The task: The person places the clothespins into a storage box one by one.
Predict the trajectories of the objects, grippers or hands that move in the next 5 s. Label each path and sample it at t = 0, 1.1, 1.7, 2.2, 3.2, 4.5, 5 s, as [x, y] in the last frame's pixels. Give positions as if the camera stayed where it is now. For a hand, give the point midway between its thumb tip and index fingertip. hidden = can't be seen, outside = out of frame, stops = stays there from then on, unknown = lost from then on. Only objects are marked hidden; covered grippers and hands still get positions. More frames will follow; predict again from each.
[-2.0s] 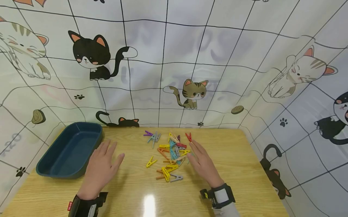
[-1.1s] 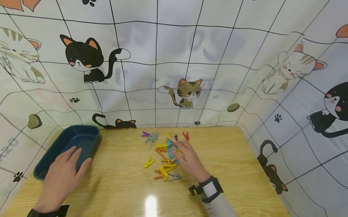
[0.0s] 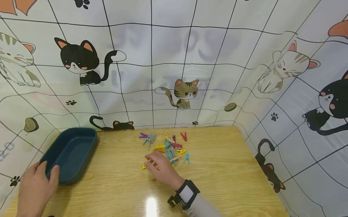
dark blue storage box: [69, 155] [67, 156] [72, 155] [90, 155] [104, 154] [121, 150] [123, 149]
left hand: [49, 165] [37, 175] [42, 176] [62, 174] [77, 170] [98, 164] [101, 162]
right hand: [146, 161] [139, 167] [140, 166] [148, 162] [161, 155] [181, 149] [186, 149]

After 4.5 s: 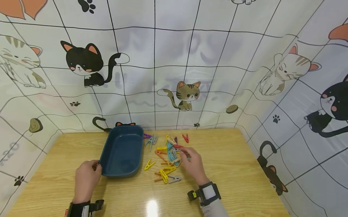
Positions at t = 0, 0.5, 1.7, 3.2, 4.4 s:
yellow clothespin: [164, 175] [164, 175] [164, 175] [162, 174] [148, 161]
right hand: [182, 151] [188, 150] [171, 174] [171, 178] [157, 164]

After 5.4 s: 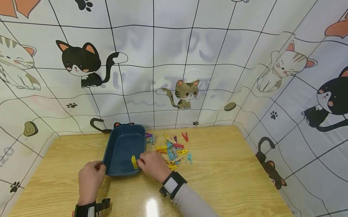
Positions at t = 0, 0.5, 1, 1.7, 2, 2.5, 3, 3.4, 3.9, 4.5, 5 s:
orange clothespin: [158, 178] [158, 178] [158, 178] hidden hidden hidden [158, 175] [153, 165] [142, 159] [138, 162] [134, 158]
right hand: [143, 163] [150, 161] [157, 167] [160, 174] [159, 174] [160, 172] [162, 170] [158, 160] [147, 153] [141, 157] [144, 157]

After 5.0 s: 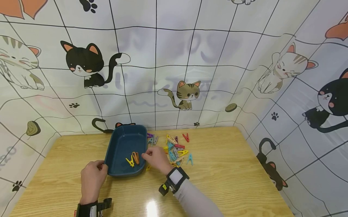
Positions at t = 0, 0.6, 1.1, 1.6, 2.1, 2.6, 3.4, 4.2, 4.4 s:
mustard yellow clothespin: hidden [164, 169] [164, 169] [161, 169] [161, 165] [160, 161] [154, 154] [139, 162] [139, 163]
right hand: [145, 157] [159, 156] [165, 165] [165, 169] [162, 169] [164, 162] [159, 148] [142, 157] [142, 158]

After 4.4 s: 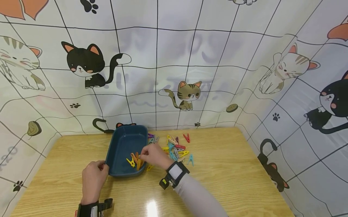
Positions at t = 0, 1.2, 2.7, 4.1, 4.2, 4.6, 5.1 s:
yellow clothespin: [150, 168] [150, 168] [151, 166] [153, 152] [153, 152] [146, 154] [140, 159]
right hand: [143, 159] [158, 157] [159, 166] [160, 156] [159, 156] [154, 156] [147, 161]

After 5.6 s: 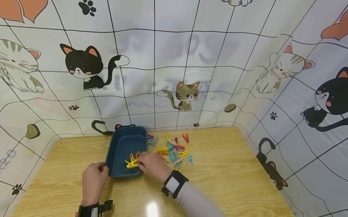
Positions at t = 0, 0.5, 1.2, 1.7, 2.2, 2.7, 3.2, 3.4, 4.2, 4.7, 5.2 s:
beige clothespin: [179, 160] [179, 160] hidden hidden hidden hidden [176, 160] [175, 158] [168, 158] [156, 156] [146, 158]
right hand: [141, 165] [145, 164] [161, 157] [171, 157] [175, 162] [177, 166] [179, 161] [180, 158] [174, 155] [163, 151] [153, 153]

